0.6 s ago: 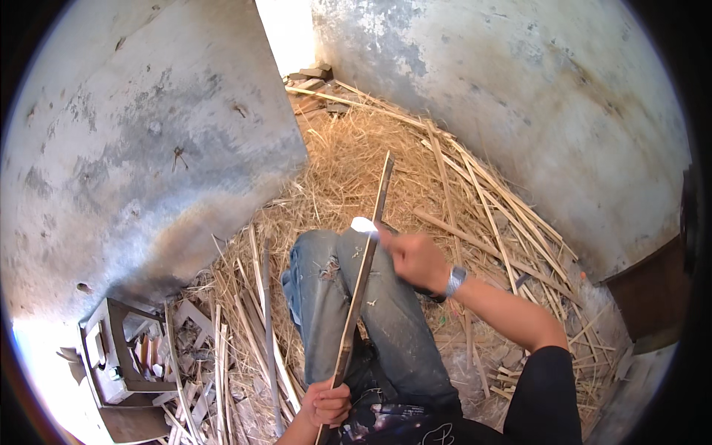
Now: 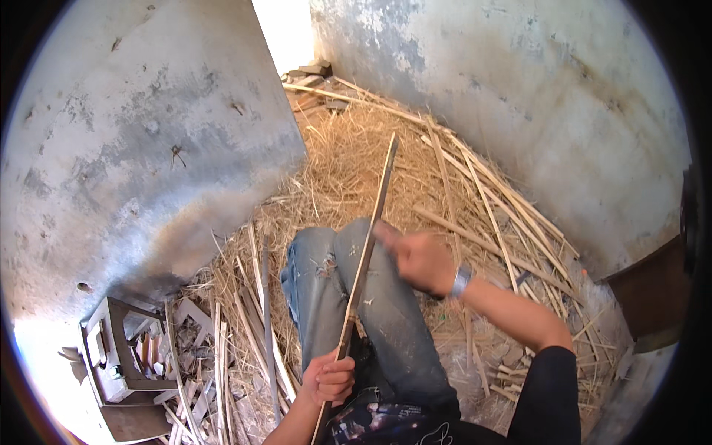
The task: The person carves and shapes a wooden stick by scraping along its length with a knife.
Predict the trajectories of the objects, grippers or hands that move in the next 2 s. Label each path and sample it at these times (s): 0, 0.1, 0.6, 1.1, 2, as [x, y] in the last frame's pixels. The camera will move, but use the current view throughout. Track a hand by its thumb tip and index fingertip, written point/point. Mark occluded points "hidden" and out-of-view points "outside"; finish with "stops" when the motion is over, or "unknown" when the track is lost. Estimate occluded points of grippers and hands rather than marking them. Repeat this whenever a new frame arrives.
long thin wooden stick: [356, 293] [358, 289] [360, 288] [359, 286] [329, 296]
small carving knife: [376, 228] [349, 305] [403, 159] [364, 255] [414, 177]
left hand: [340, 347]/[323, 371] [340, 344]/[324, 368] [329, 352]/[330, 379] [329, 353]/[330, 380] [300, 344]/[299, 338]
right hand: [389, 270]/[365, 255] [378, 300]/[351, 287] [408, 176]/[398, 161] [369, 293]/[356, 259] [407, 197]/[419, 159]

